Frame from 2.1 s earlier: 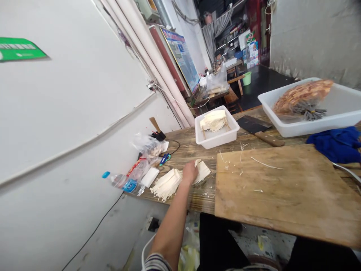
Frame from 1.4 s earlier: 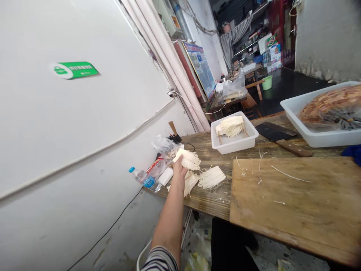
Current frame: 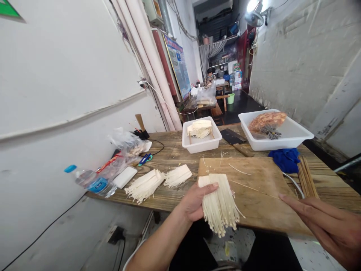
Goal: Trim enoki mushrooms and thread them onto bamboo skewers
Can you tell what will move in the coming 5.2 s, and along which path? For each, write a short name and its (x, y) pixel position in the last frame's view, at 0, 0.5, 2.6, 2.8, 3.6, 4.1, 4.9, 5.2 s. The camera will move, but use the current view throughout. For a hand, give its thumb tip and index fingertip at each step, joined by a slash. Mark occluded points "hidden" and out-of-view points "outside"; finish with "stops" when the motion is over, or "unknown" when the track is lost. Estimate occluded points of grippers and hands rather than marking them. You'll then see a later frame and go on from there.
enoki mushroom bunch: (219, 202) (219, 200) (221, 202) (223, 203) (225, 206) (224, 203) (232, 209) (234, 214)
bamboo skewer: (259, 191) (259, 192) (258, 196) (254, 196) (249, 195) (246, 191) (252, 198) (258, 205)
left hand: (221, 185)/(225, 181) (222, 185)/(225, 181) (230, 192)/(228, 183) (232, 194)/(231, 183) (235, 195)/(232, 183) (234, 193)/(232, 182) (240, 203)/(240, 193) (243, 211)/(238, 215)
right hand: (304, 221)/(285, 199) (304, 221)/(286, 199) (299, 216)/(275, 200) (294, 215)/(269, 199) (282, 209)/(260, 198) (269, 201)/(254, 194) (273, 209)/(257, 200) (280, 213)/(263, 205)

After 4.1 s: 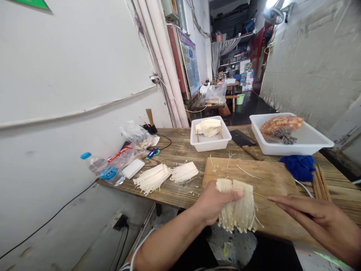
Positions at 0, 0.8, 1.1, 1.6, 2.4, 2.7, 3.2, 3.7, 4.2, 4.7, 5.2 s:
enoki mushroom bunch: (236, 205) (244, 211) (247, 217) (253, 220) (256, 218) (256, 220) (247, 211) (237, 202) (222, 184) (232, 184) (232, 184)
bamboo skewer: (258, 195) (265, 202) (270, 211) (272, 208) (281, 210) (280, 210) (272, 199) (262, 196) (244, 208) (251, 216) (250, 211)
left hand: (249, 196)/(245, 184) (255, 206)/(253, 196) (260, 215)/(251, 218) (269, 218)/(265, 212) (253, 202)/(259, 201) (255, 204)/(261, 200) (244, 188)/(246, 193) (235, 180)/(235, 184) (238, 175)/(230, 175) (253, 202)/(243, 177) (255, 204)/(245, 181)
right hand: (284, 208)/(268, 199) (288, 216)/(271, 205) (295, 222)/(276, 211) (282, 218)/(266, 205) (289, 219)/(280, 214) (285, 216)/(275, 213) (287, 211)/(276, 201) (273, 209)/(266, 207) (247, 218)/(246, 201) (254, 230)/(251, 214) (258, 227)/(249, 212)

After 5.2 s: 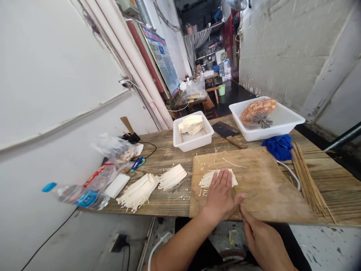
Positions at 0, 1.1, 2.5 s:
left hand: (243, 195)/(232, 173) (242, 193)/(227, 169) (240, 186)/(223, 166)
right hand: (248, 218)/(239, 204) (244, 212)/(238, 196) (249, 222)/(243, 206)

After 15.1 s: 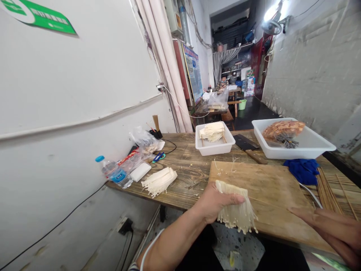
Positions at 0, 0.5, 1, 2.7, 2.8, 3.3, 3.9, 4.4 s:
enoki mushroom bunch: (236, 205) (241, 208) (246, 212) (256, 199) (257, 202) (266, 217) (270, 221) (269, 223)
bamboo skewer: hidden (264, 197) (271, 205) (276, 195) (276, 198) (284, 209) (289, 213) (286, 211)
left hand: (248, 201)/(245, 183) (252, 202)/(249, 189) (252, 201)/(251, 195) (238, 179)/(244, 177) (243, 185)/(252, 182) (256, 199)/(270, 198) (258, 201)/(272, 200) (259, 204)/(272, 206)

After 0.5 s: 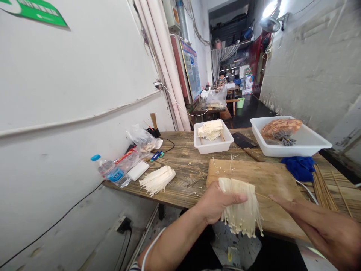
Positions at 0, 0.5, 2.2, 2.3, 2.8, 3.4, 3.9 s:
enoki mushroom bunch: (240, 205) (245, 210) (254, 196) (255, 200) (264, 215) (269, 218) (267, 220)
bamboo skewer: (263, 195) (270, 202) (274, 192) (275, 195) (282, 206) (287, 210) (284, 208)
left hand: (251, 200)/(248, 186) (251, 199)/(249, 192) (236, 177)/(243, 175) (241, 183)/(251, 179) (255, 196)/(269, 195) (257, 199)/(271, 197) (258, 202)/(270, 203)
right hand: (297, 219)/(273, 199) (307, 224)/(283, 204) (286, 201)/(272, 195) (286, 205)/(270, 197) (297, 217)/(274, 201) (305, 224)/(278, 204) (305, 223)/(280, 206)

